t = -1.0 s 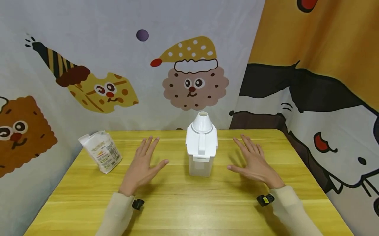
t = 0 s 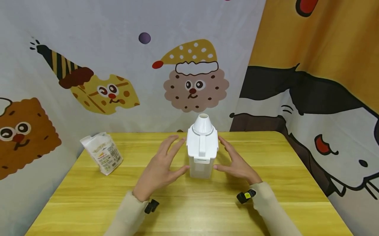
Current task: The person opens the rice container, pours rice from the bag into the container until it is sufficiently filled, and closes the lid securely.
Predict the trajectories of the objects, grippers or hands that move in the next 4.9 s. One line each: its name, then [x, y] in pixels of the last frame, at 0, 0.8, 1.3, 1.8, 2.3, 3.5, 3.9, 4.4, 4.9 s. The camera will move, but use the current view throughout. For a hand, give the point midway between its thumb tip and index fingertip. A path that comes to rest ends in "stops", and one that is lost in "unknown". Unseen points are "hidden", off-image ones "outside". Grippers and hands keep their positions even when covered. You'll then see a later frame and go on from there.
left hand: [189, 154] [207, 157] [206, 159] [206, 159] [207, 158] [206, 161] [207, 160] [209, 161] [205, 153]

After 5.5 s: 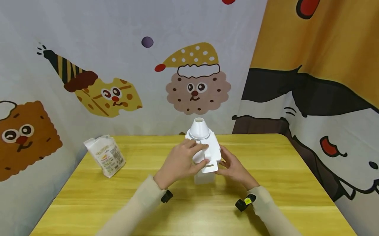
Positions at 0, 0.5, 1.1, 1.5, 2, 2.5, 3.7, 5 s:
left hand: [210, 155] [208, 153] [199, 153] [200, 156] [200, 159] [198, 163] [204, 159] [199, 157]

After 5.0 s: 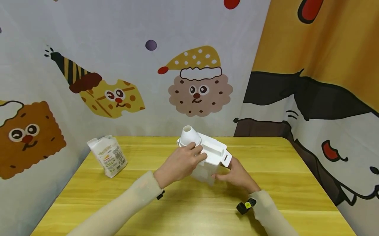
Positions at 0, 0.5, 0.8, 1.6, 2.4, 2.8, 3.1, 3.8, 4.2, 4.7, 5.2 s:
left hand: [200, 159] [201, 159] [201, 159] [202, 160] [201, 162] [202, 161] [198, 151] [193, 133] [193, 134] [193, 140] [194, 144]
right hand: [214, 165] [214, 165] [214, 165] [214, 165] [215, 165] [216, 165] [216, 165] [217, 163] [217, 162] [219, 161] [220, 161]

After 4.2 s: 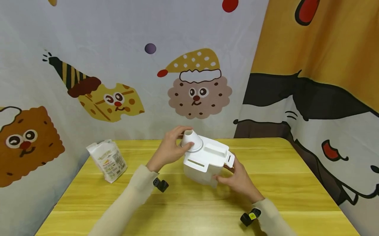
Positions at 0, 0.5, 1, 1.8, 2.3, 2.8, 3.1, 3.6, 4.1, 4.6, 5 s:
left hand: [194, 137] [194, 142] [195, 146] [195, 146] [198, 152] [200, 153] [199, 152] [200, 153] [203, 157] [204, 157] [203, 163]
right hand: [218, 164] [220, 163] [221, 163] [223, 160] [223, 157] [223, 156] [224, 157] [220, 160] stops

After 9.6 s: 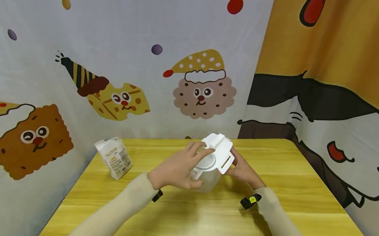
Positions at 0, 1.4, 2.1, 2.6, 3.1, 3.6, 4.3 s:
left hand: [209, 166] [209, 157] [212, 160] [210, 160] [215, 164] stops
right hand: [222, 157] [223, 159] [225, 159] [223, 162] [223, 163] [225, 166] [223, 170]

